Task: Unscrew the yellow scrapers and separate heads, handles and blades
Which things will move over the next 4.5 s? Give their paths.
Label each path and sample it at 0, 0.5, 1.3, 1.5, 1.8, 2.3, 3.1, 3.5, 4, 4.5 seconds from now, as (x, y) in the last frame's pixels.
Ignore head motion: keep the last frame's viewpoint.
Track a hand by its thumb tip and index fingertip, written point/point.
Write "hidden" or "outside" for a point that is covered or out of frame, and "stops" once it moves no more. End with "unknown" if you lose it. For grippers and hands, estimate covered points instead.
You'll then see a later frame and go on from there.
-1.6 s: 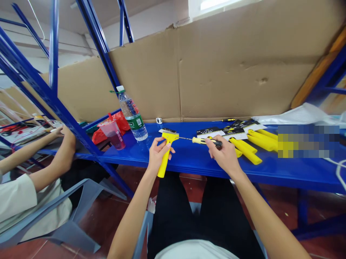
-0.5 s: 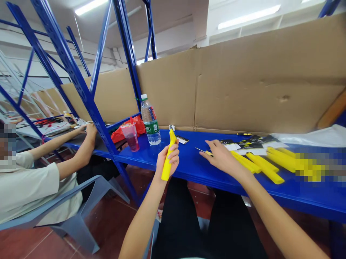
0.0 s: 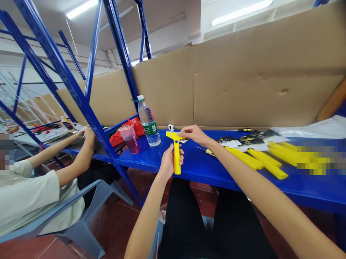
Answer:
yellow scraper: (177, 151) (164, 142) (156, 140) (155, 139) (154, 139) (152, 138) (155, 141) (154, 140) (163, 143) (173, 139)
black and white cardboard sleeve: (184, 140) (179, 139) (178, 139) (176, 140) (171, 141) (167, 152) (166, 144) (167, 146) (168, 146) (169, 134)
left hand: (176, 142)/(181, 146) (163, 140)/(167, 138) (158, 138)/(160, 136) (156, 137)/(159, 135) (154, 137)/(157, 135) (155, 139)/(154, 134) (162, 142)/(161, 139) (158, 138)/(157, 137) (169, 151)/(167, 149) (158, 139)/(157, 135)
right hand: (177, 135)/(179, 138) (181, 141)/(184, 137) (180, 145)/(178, 135) (177, 145)/(175, 139) (174, 142)/(174, 141) (170, 154)/(164, 144) (171, 137)/(167, 137) (172, 150)/(165, 149) (168, 153)/(168, 153) (166, 143)/(173, 146)

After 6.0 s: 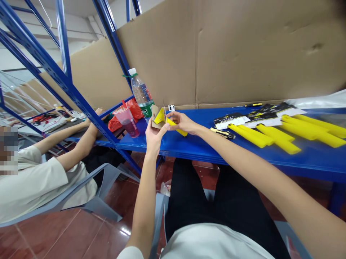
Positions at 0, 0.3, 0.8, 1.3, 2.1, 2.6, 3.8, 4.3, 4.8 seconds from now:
yellow scraper: (171, 123) (173, 126) (169, 121) (190, 117) (237, 134) (226, 129) (214, 129) stops
black and white cardboard sleeve: (157, 117) (156, 113) (157, 115) (181, 110) (225, 121) (214, 119) (205, 121) stops
left hand: (168, 123)/(158, 110) (147, 116)/(156, 114) (144, 116)/(154, 115) (157, 120)/(157, 118) (135, 122)/(125, 120) (135, 118)/(122, 116) unknown
right hand: (167, 130)/(167, 118) (166, 124)/(161, 119) (171, 124)/(159, 118) (190, 117)/(182, 111) (224, 129)/(223, 125) (207, 133)/(210, 127) (269, 169)/(282, 152) (272, 175)/(300, 164) (273, 175)/(301, 164)

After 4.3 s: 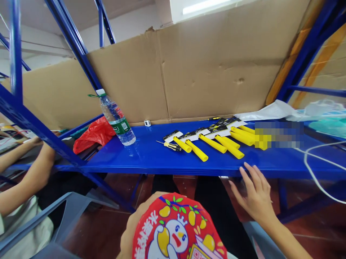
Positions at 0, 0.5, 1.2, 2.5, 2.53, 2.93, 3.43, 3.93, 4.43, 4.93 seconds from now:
plastic drink cup with red lid: hidden (187, 238) (197, 235) (135, 183) (128, 177) (101, 141) stops
right hand: (230, 180)/(242, 168) (231, 180)/(242, 168) (231, 180)/(242, 168) (233, 179)/(241, 168) (233, 179)/(241, 167) (234, 179)/(242, 167) (233, 179)/(242, 167) (234, 179)/(241, 167) (234, 171)/(238, 166) (175, 142)/(181, 141)

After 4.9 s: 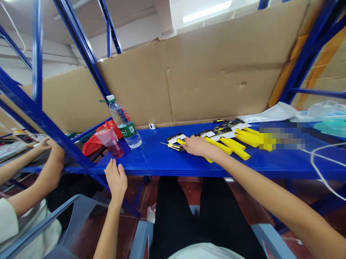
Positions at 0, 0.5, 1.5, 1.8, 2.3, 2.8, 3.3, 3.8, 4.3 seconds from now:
yellow scraper: (183, 143) (166, 107) (141, 132) (139, 140) (139, 140) (142, 142) (134, 144) (137, 145) (147, 149)
black and white cardboard sleeve: (176, 138) (165, 100) (147, 136) (146, 140) (147, 142) (148, 143) (153, 147) (151, 130) (151, 142)
left hand: (121, 165)/(116, 158) (146, 158)/(149, 151) (150, 142)/(149, 139) (150, 143)/(148, 139) (147, 143)/(145, 140) (146, 142)/(144, 139) (138, 141)/(142, 142) (137, 143)/(143, 144) (148, 146)/(153, 140)
right hand: (181, 144)/(186, 143) (168, 120)/(169, 116) (148, 137)/(151, 127) (149, 136)/(153, 132) (152, 130)/(157, 140) (152, 131)/(157, 139) (151, 129)/(162, 138) (160, 118)/(160, 121) (169, 150)/(172, 145)

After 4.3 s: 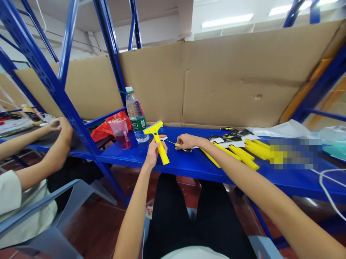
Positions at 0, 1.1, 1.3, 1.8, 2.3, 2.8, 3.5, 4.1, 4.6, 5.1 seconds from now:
yellow scraper: (159, 144) (162, 155) (162, 155) (162, 155) (161, 155) (162, 155) (162, 155) (162, 155) (161, 156) (159, 154)
black and yellow screwdriver: (181, 146) (193, 131) (192, 133) (191, 134) (191, 135) (190, 135) (189, 135) (188, 135) stops
left hand: (160, 141)/(164, 137) (173, 146)/(170, 144) (174, 146)/(171, 143) (172, 146)/(170, 144) (172, 148)/(171, 146) (172, 148)/(171, 146) (173, 148)/(171, 146) (172, 147)/(171, 144) (170, 148)/(171, 145) (168, 148)/(170, 145)
right hand: (176, 149)/(179, 145) (187, 129)/(191, 129) (186, 129)/(190, 130) (186, 131)/(189, 131) (186, 133)/(187, 129) (186, 132)/(188, 130) (185, 132)/(187, 130) (184, 134)/(187, 131) (185, 133)/(186, 131) (183, 138)/(184, 134)

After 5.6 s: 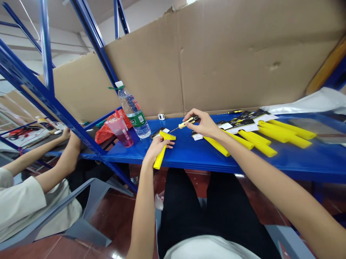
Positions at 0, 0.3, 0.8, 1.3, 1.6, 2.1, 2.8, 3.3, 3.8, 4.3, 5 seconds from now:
black and yellow screwdriver: (186, 123) (182, 126) (179, 124) (178, 120) (178, 121) (178, 120) (179, 121) (179, 120) (181, 120) (179, 121) (178, 122)
right hand: (186, 124)/(186, 121) (181, 127)/(183, 124) (176, 122)/(178, 120) (173, 121)/(177, 115) (174, 120)/(175, 116) (175, 120)/(175, 111) (176, 118)/(178, 114) (178, 119)/(179, 114) (180, 117)/(183, 114) (179, 119)/(181, 116) (176, 121)/(174, 114)

